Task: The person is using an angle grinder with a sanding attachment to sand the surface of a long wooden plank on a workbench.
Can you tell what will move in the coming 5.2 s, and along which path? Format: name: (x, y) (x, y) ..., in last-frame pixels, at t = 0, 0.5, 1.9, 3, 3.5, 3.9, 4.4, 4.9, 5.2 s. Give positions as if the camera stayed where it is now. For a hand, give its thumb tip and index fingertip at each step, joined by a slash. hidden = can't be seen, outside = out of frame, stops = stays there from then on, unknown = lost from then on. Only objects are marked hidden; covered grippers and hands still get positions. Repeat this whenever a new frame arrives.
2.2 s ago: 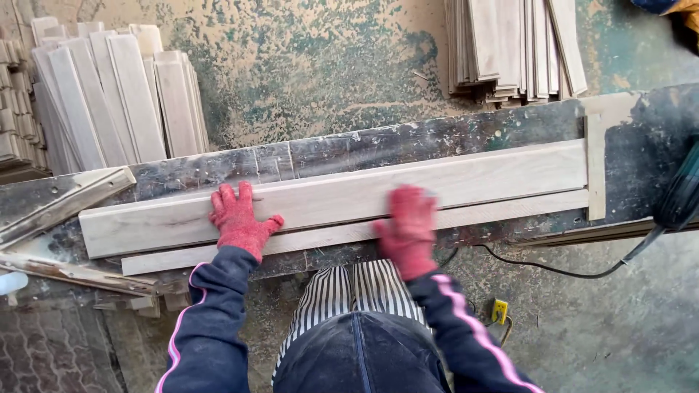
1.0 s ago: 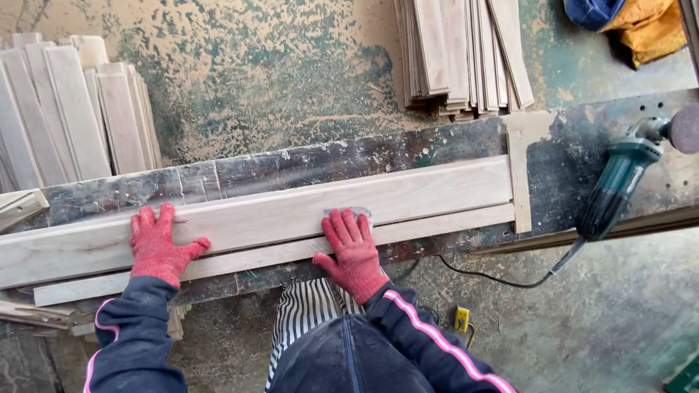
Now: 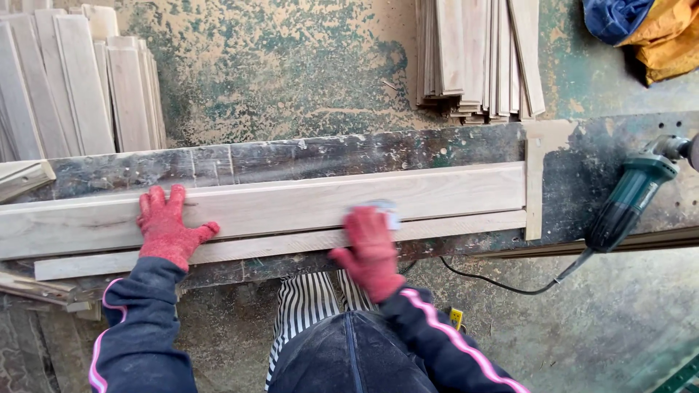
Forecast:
small gray sandpaper piece: (375, 213) (473, 201) (441, 208) (489, 176) (418, 175) (391, 189) (263, 202) (384, 195) (444, 164)
right hand: (330, 251)/(343, 213) (426, 211)/(455, 185) (409, 223)/(421, 194) (462, 185)/(471, 168) (393, 195)/(400, 176) (365, 216)/(367, 187) (247, 251)/(244, 213) (360, 220)/(369, 187) (428, 183)/(430, 158)

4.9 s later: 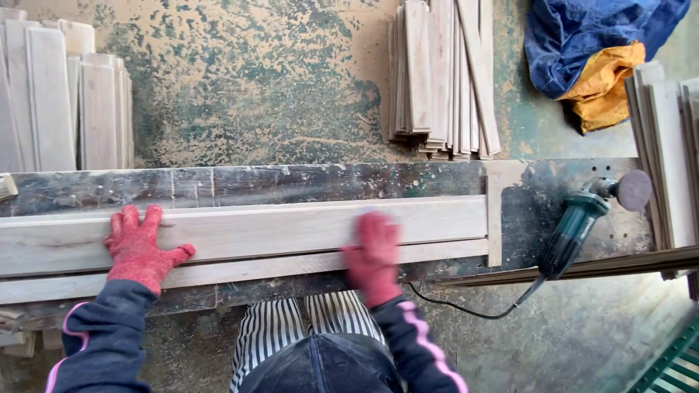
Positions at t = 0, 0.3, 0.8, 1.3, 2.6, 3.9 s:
small gray sandpaper piece: (374, 219) (430, 192) (480, 193) (470, 187) (375, 242) (300, 207)
long wide pale wooden plank: (240, 233) (253, 226) (254, 228) (249, 228) (246, 230) (271, 225)
left hand: (193, 253)/(156, 210) (194, 251)/(154, 205) (193, 250)/(155, 210) (184, 254)/(157, 208) (123, 244)/(71, 232) (135, 253)/(103, 234)
right hand: (349, 243)/(360, 212) (415, 209)/(418, 186) (461, 205)/(473, 189) (443, 194)/(454, 181) (361, 275)/(360, 247) (280, 237)/(288, 209)

